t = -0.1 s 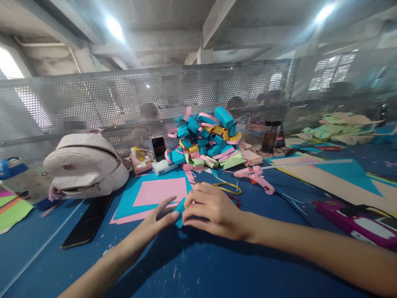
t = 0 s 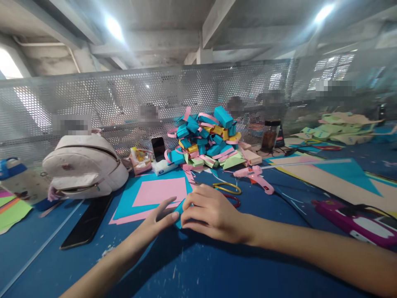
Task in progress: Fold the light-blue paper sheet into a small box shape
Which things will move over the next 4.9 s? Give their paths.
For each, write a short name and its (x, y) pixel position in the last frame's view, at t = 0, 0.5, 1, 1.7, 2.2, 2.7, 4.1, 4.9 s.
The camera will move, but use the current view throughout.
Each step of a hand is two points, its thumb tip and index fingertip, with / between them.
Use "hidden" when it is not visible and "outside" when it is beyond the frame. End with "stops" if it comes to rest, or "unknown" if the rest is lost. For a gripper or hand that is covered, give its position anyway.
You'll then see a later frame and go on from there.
light-blue folded paper: (180, 214) (180, 208) (182, 207) (181, 200) (181, 200) (181, 200) (183, 199) (175, 188)
left hand: (177, 210)/(177, 197) (175, 203)/(175, 194) (173, 203)/(173, 194) (169, 198)/(169, 190) (170, 198)/(169, 190) (170, 198)/(171, 190) (170, 200)/(170, 190) (163, 193)/(159, 183)
right hand: (183, 224)/(183, 222) (186, 210)/(186, 211) (189, 203)/(188, 202) (191, 188)/(193, 190) (189, 192)/(198, 193) (195, 187)/(191, 191) (197, 176)/(208, 189) (190, 198)/(197, 199)

